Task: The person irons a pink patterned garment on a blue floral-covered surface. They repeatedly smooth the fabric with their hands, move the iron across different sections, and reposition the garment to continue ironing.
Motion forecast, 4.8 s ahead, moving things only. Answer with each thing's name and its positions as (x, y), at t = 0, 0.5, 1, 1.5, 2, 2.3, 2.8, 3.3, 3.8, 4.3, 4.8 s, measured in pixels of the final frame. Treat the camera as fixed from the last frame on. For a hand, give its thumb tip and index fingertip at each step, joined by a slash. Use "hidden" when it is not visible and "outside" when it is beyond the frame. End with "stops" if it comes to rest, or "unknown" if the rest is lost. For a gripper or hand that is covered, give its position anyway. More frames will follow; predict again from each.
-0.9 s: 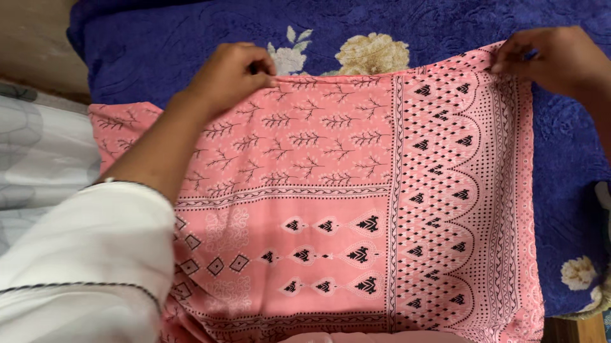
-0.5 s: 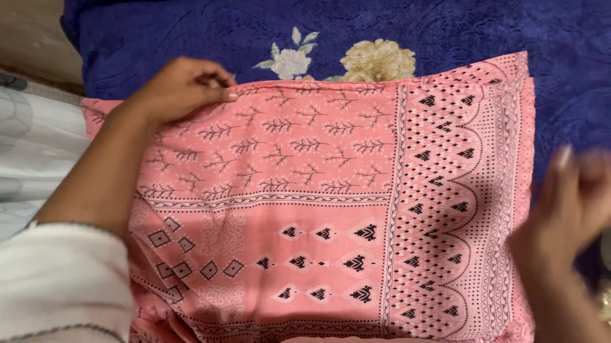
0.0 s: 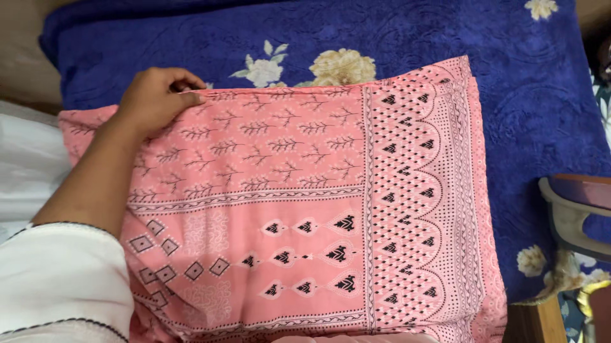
pink patterned garment: (291, 194) (293, 193) (285, 200) (282, 201) (282, 201) (282, 201) (282, 201) (286, 196) (279, 197) (289, 203) (289, 203)
white clothes iron with teal handle: (580, 214) (426, 160) (343, 126) (340, 131) (293, 103) (266, 93) (253, 80) (334, 86) (308, 126) (238, 107) (223, 110)
left hand: (204, 100)/(201, 87) (236, 100)/(241, 94) (209, 101)/(202, 98) (207, 119)/(208, 109) (240, 169)/(210, 142) (241, 171)/(206, 141) (240, 169)/(207, 142) (222, 109)/(211, 100) (173, 111)/(171, 100) (121, 112)/(121, 93) (174, 148)/(139, 126)
right hand: (505, 221)/(515, 223) (426, 149)/(444, 139) (334, 112)/(353, 90) (327, 117)/(350, 91) (276, 90)/(294, 55) (249, 85)/(265, 51) (222, 68)/(248, 42) (334, 68)/(353, 54) (299, 119)/(316, 98) (218, 96)/(228, 67) (201, 95)/(206, 65)

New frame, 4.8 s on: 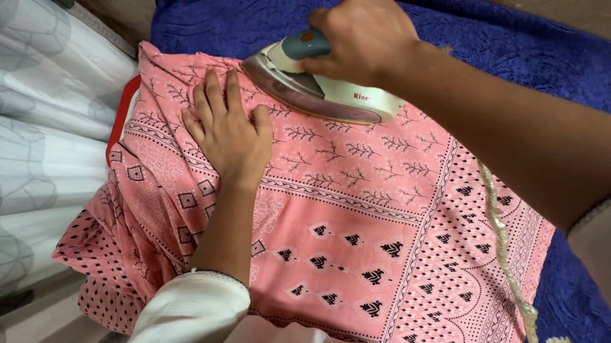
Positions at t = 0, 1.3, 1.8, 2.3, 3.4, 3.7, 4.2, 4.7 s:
white clothes iron with teal handle: (320, 84) (454, 166) (568, 242) (593, 259) (586, 231) (597, 215) (572, 203) (572, 191)
left hand: (256, 107)/(229, 75) (333, 99)/(343, 74) (486, 135)/(499, 119) (525, 133)/(527, 123) (574, 141)/(578, 129) (518, 111)/(521, 104) (480, 116)/(474, 103) (487, 104)/(483, 101)
right hand: (306, 62)/(321, 31) (449, 162)/(466, 145) (591, 217)/(605, 230) outside (604, 216)/outside (610, 193)/outside (588, 185)/outside (582, 169)/(610, 164)

